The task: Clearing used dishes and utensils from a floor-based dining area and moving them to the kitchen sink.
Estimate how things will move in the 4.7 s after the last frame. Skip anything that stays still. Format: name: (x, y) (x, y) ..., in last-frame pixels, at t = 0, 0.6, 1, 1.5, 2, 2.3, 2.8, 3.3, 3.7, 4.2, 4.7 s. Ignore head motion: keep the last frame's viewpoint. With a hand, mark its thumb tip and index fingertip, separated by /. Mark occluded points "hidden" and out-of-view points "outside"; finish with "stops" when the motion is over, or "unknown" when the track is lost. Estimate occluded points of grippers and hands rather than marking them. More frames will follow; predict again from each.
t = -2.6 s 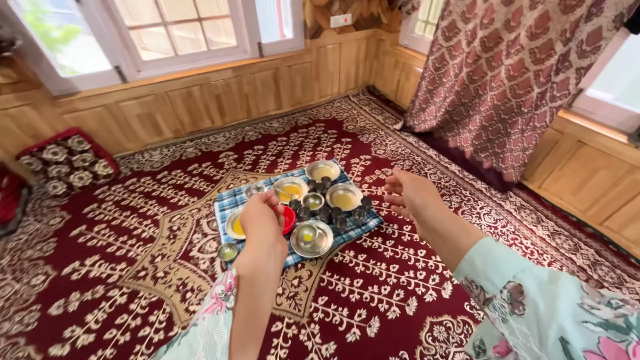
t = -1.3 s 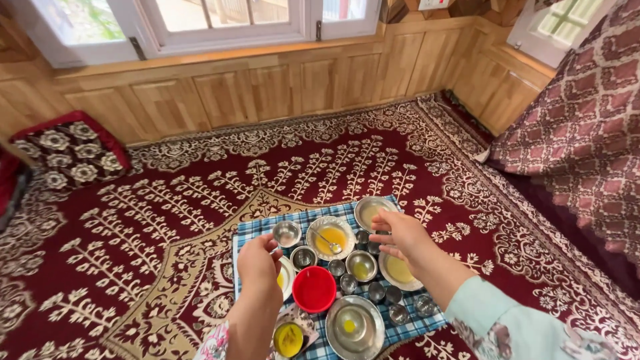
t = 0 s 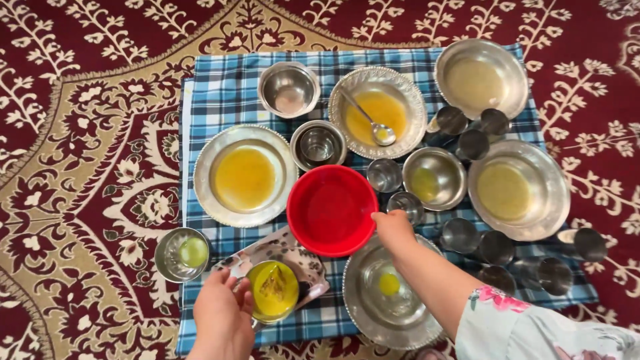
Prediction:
red plastic bowl: (332, 210) (332, 205) (351, 185) hidden hidden hidden hidden hidden hidden hidden hidden
left hand: (222, 270)/(230, 273) (233, 264)/(236, 262) (277, 215)/(284, 226) unknown
right hand: (376, 213)/(385, 214) (370, 220)/(375, 217) (411, 216)/(417, 216) unknown

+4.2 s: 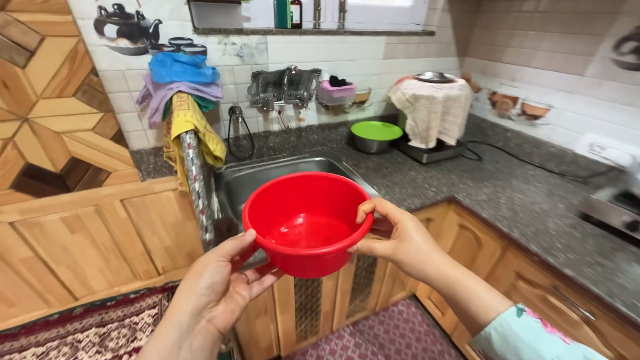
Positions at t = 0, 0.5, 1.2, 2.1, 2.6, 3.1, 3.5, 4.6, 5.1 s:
red plastic bowl: (308, 223) (312, 149) (308, 172) (321, 160) (365, 153) (391, 157) (399, 157) hidden hidden
left hand: (248, 232)/(260, 231) (266, 162)/(273, 164) (286, 155)/(289, 157) (315, 145)/(310, 151) (350, 154)/(347, 159) (376, 159)/(375, 165) (384, 155)/(383, 160) (230, 153)/(225, 153) unknown
right hand: (354, 249)/(361, 226) (335, 157)/(340, 145) (313, 161)/(315, 173) (330, 160)/(331, 167) (381, 163)/(381, 155) (412, 165)/(406, 159) (406, 151)/(401, 150) (262, 126)/(250, 133) outside

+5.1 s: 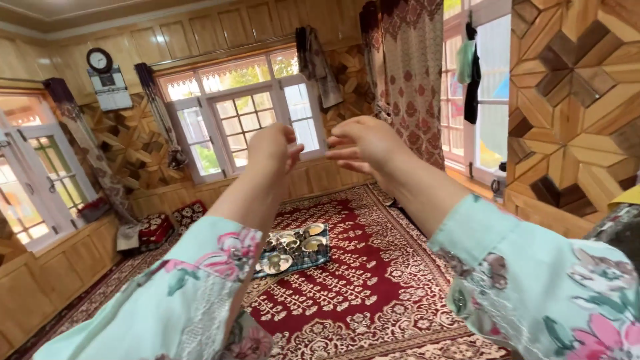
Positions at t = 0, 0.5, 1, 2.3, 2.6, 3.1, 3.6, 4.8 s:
left hand: (286, 129)/(293, 134) (237, 123)/(241, 125) (224, 104)/(227, 105) (173, 123)/(177, 123) (173, 131)/(177, 131) (181, 141)/(183, 142) (213, 160)/(215, 160) (271, 227)/(273, 230)
right hand: (338, 128)/(337, 135) (271, 122)/(270, 127) (245, 97)/(245, 100) (185, 121)/(186, 123) (186, 127)/(187, 130) (197, 141)/(197, 143) (224, 154)/(223, 157) (289, 203)/(289, 207)

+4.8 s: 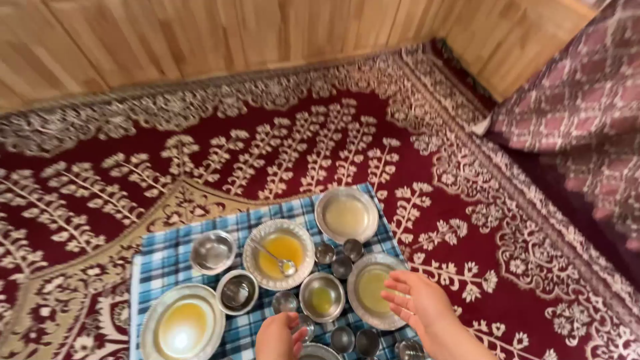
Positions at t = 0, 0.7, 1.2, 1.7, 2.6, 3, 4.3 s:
wide-rimmed deep steel plate: (378, 290) (378, 290) (378, 293) (382, 287) (432, 285) (552, 331) hidden
small steel bowl: (322, 297) (322, 297) (313, 299) (314, 298) (343, 275) (376, 275) hidden
left hand: (289, 315)/(292, 314) (320, 310)/(323, 313) (311, 318)/(310, 323) (318, 319)/(314, 318) (329, 300)/(328, 298) (352, 300)/(349, 289) unknown
right hand: (403, 273)/(393, 277) (394, 319)/(397, 336) (378, 329)/(375, 328) (385, 320)/(389, 319) (439, 339)/(438, 330) outside unknown

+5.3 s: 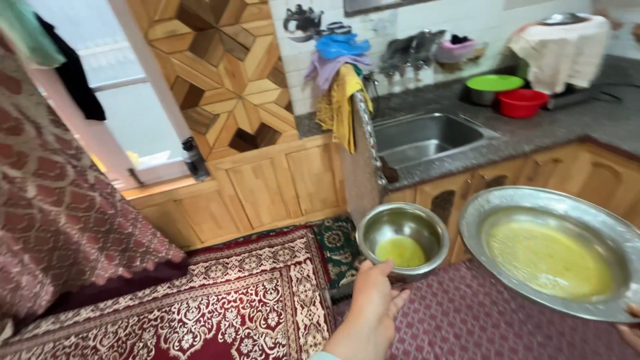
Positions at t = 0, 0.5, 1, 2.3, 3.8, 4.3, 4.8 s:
wide-rimmed deep steel plate: hidden hidden (521, 147) (462, 107) (443, 110) (473, 111) (483, 114)
small steel bowl: (402, 241) (453, 189) (439, 147) (400, 130) (410, 123) (428, 116) (439, 118)
left hand: (389, 261)/(391, 254) (445, 204)/(442, 200) (435, 160)/(433, 159) (399, 143)/(397, 145) (410, 135)/(411, 137) (426, 127)/(427, 129) (435, 128)/(434, 131)

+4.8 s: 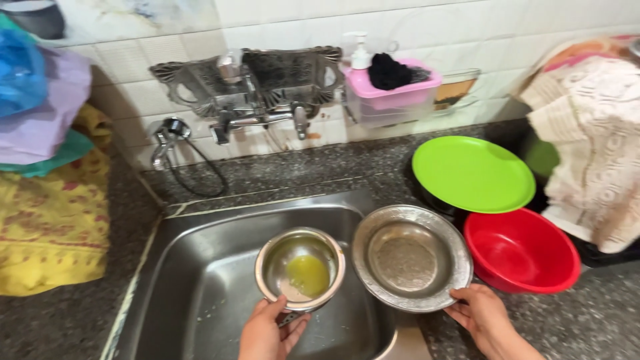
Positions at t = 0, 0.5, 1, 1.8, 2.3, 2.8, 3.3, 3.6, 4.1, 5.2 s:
red plastic bowl: (519, 251) (519, 251) (541, 259) (607, 307) (607, 307) (607, 307) outside outside outside hidden
wide-rimmed deep steel plate: (412, 258) (425, 261) (433, 263) (433, 263) (430, 269) (450, 276) (454, 277) (469, 271) (464, 271) hidden
small steel bowl: (300, 269) (330, 270) (356, 270) (391, 259) (434, 263) (449, 265) (448, 266) (461, 261) (461, 261) hidden
left hand: (282, 298)/(287, 294) (303, 296)/(307, 298) (328, 295)/(332, 297) (363, 283)/(369, 284) (405, 271)/(406, 277) (422, 275)/(418, 279) (407, 271)/(385, 277) (415, 272)/(402, 280) (372, 251)/(369, 256) unknown
right hand: (455, 291)/(457, 288) (478, 289)/(475, 290) (547, 289)/(541, 293) (557, 353)/(536, 348) (476, 306)/(476, 304) (508, 311)/(498, 310) (565, 320)/(558, 320) (541, 297)/(534, 295) (490, 227)/(493, 219) outside

